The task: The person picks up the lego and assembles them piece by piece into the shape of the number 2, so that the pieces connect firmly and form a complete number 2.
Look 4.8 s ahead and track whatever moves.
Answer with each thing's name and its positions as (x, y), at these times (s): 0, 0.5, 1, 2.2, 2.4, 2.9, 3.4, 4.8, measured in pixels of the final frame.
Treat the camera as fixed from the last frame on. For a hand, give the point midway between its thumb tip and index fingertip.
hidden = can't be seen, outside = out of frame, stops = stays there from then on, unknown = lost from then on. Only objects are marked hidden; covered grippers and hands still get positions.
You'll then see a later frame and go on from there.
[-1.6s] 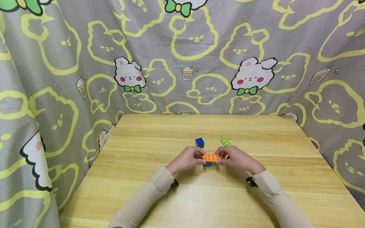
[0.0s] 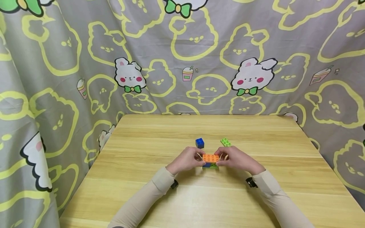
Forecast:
right hand: (216, 162) (218, 154) (217, 140) (205, 139) (203, 141) (201, 143) (201, 143) (205, 141)

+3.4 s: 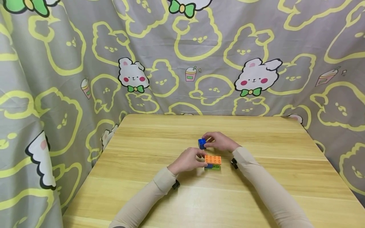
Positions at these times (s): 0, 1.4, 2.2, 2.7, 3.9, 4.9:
blue square lego brick: (202, 144) (206, 143) (210, 142) (213, 145) (218, 154) (218, 155)
right hand: (203, 143) (207, 142) (212, 141) (215, 144) (219, 155) (220, 156)

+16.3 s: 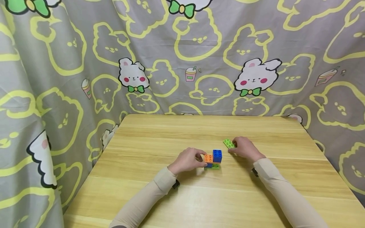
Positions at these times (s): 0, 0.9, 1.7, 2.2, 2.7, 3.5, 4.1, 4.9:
lime green lego plate: (229, 144) (228, 143) (224, 143) (222, 144) (218, 147) (214, 150) stops
left hand: (208, 161) (206, 162) (205, 150) (207, 146) (210, 148) (210, 151) stops
right hand: (232, 148) (231, 147) (228, 146) (226, 147) (222, 150) (217, 153) stops

